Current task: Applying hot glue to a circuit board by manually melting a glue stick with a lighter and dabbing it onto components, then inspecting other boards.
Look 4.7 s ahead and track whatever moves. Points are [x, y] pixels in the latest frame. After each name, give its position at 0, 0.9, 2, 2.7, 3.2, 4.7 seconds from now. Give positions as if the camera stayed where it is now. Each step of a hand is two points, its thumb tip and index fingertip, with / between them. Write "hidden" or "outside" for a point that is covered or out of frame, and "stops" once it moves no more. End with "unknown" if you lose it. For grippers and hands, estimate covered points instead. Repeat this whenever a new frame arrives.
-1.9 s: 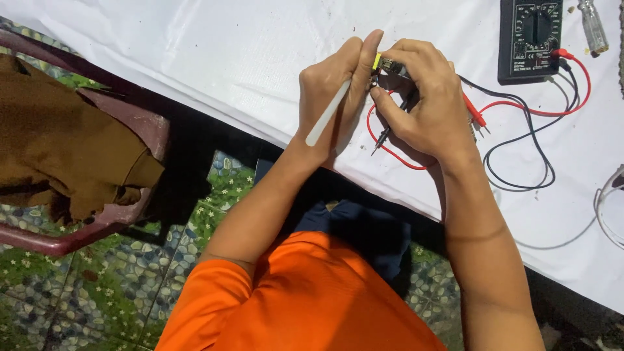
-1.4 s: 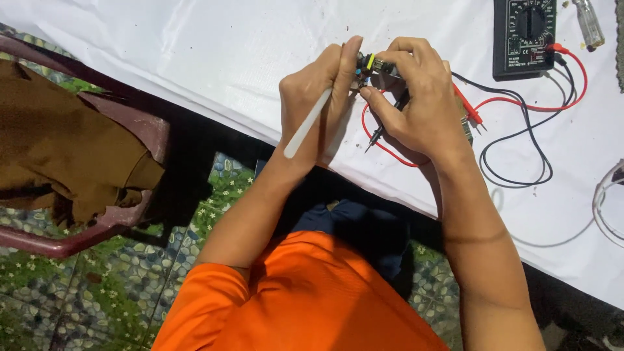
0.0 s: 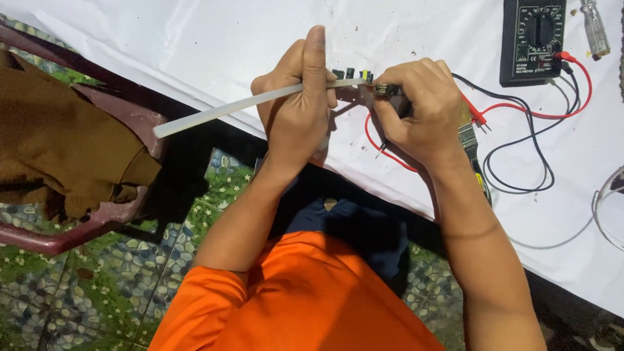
translucent hot glue stick: [270, 96] [132, 96] outside [164, 182] [155, 186] [183, 197]
cigarette lighter: [392, 94] [389, 104] [430, 96] [398, 120] [373, 112] [305, 229]
left hand: [321, 44]/[333, 78] [117, 35]/[201, 75] outside/[37, 202] [187, 134]/[238, 163] [178, 140]/[229, 168] [188, 157]/[221, 188]
right hand: [379, 91]/[383, 89] [385, 102]/[369, 99] [415, 74]/[400, 79] [368, 103]/[373, 86] [368, 107]/[355, 87] [271, 210]/[272, 211]

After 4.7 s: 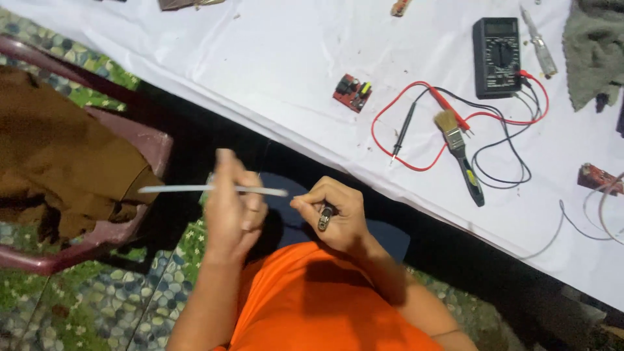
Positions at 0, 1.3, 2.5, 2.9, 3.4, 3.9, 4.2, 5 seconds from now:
translucent hot glue stick: [215, 188] [151, 195] [163, 191] [165, 190] [165, 191] [182, 175] [238, 60] [304, 42]
cigarette lighter: [326, 216] [394, 176] [379, 121] [381, 123] [387, 126] [384, 130] [377, 123] [410, 101]
red circuit board with yellow transformer: [352, 93] [352, 93] [355, 99] [357, 103] [358, 103] [359, 100] [359, 97] [368, 89]
left hand: [220, 153]/[249, 181] [147, 160]/[185, 178] [170, 155]/[210, 177] [171, 155]/[213, 177] [172, 155]/[212, 179] [198, 136]/[236, 164] [296, 37]/[299, 75] [348, 17]/[346, 52]
right hand: [294, 200]/[295, 201] [361, 154]/[367, 164] [347, 117]/[371, 96] [350, 120]/[375, 108] [363, 121]/[376, 110] [360, 116]/[368, 88] [358, 113]/[357, 95] [381, 77]/[380, 70]

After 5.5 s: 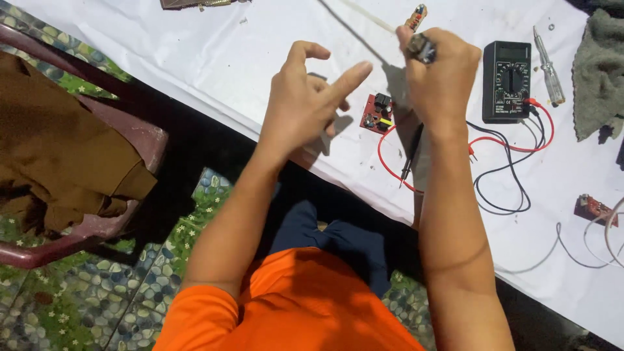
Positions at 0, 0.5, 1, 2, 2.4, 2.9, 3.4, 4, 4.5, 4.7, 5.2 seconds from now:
translucent hot glue stick: [346, 3] [336, 13] stops
cigarette lighter: [422, 48] [394, 118] [396, 124] [387, 121] [387, 119] [380, 120] [381, 120] stops
red circuit board with yellow transformer: [378, 113] [372, 108] [359, 112] [345, 98] [351, 94] [356, 98] [355, 104] stops
left hand: [367, 67]/[330, 64] [317, 127]/[311, 135] [320, 84]/[379, 76] [303, 84]/[363, 70] [310, 81]/[369, 71] [323, 79]/[377, 73] [323, 86]/[383, 81] [327, 84]/[391, 84] stops
right hand: [403, 29]/[417, 64] [359, 128]/[375, 99] [356, 111]/[371, 92] [362, 120]/[385, 69] [370, 122]/[369, 80] [366, 112]/[368, 95] [368, 113]/[382, 107] stops

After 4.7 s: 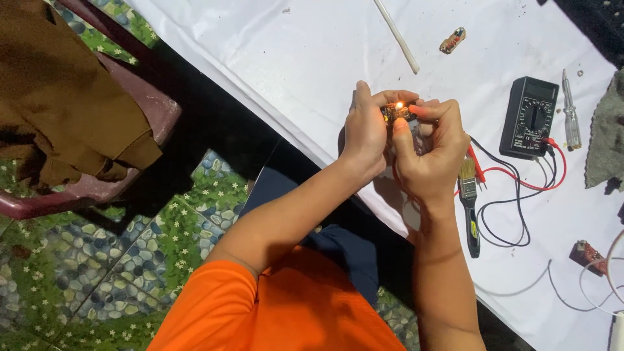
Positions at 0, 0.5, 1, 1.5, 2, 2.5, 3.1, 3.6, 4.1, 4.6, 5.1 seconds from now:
right hand: [400, 118]/[412, 113] [402, 119]/[413, 114] [404, 118]/[413, 112] [404, 117]/[415, 109] [406, 116]/[416, 110] [400, 119]/[411, 113] [405, 118]/[415, 112] [404, 120]/[414, 112] [405, 118]/[417, 111] [407, 119]/[418, 112] [411, 116]/[437, 87]

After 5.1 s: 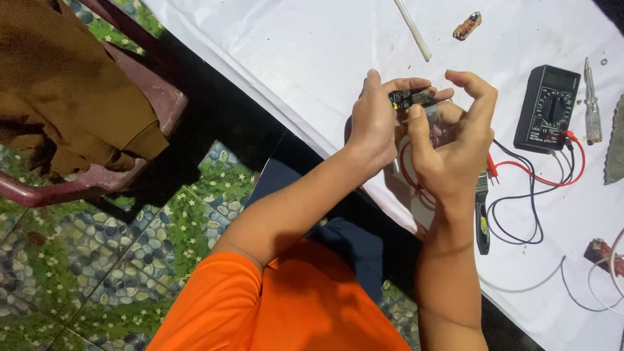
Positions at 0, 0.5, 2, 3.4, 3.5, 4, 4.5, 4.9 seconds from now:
cigarette lighter: [432, 117] [465, 102] [444, 114] [426, 124] stops
left hand: [370, 72]/[431, 83] [376, 81]/[418, 84] [386, 67]/[400, 95] [383, 82]/[404, 109] [384, 83]/[402, 110] [385, 79]/[404, 104] [382, 83]/[402, 105] [382, 86]/[406, 111]
right hand: [420, 107]/[449, 76] [449, 94]/[475, 74] [420, 101]/[439, 75] [401, 121]/[407, 85] [400, 121]/[403, 94] [399, 115]/[406, 89] [399, 116]/[412, 77] [399, 116]/[409, 84]

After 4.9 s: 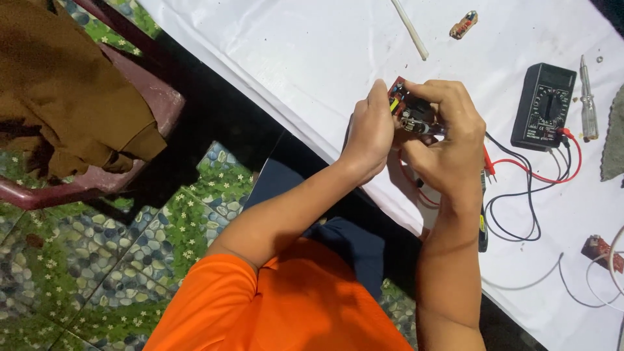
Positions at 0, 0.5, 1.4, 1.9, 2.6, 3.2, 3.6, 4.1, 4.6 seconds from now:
cigarette lighter: [424, 128] [423, 129] [451, 107] [456, 114] [478, 103] [456, 102] [453, 107] [457, 103] [481, 107]
red circuit board with yellow transformer: [406, 99] [406, 101] [410, 106] [414, 114] [419, 111] [414, 108] [415, 111] [415, 110] [413, 105]
left hand: [380, 85]/[404, 110] [380, 85]/[404, 115] [381, 82]/[405, 126] [388, 90]/[406, 139] [387, 88]/[406, 135] [389, 84]/[419, 122] [389, 85]/[409, 130] [392, 87]/[411, 128] [385, 85]/[417, 120]
right hand: [397, 116]/[407, 83] [395, 121]/[411, 92] [420, 100]/[430, 86] [414, 98]/[419, 98] [449, 85]/[439, 90] [430, 95]/[433, 88] [406, 103]/[412, 98] [421, 95]/[416, 95] [448, 87]/[450, 106]

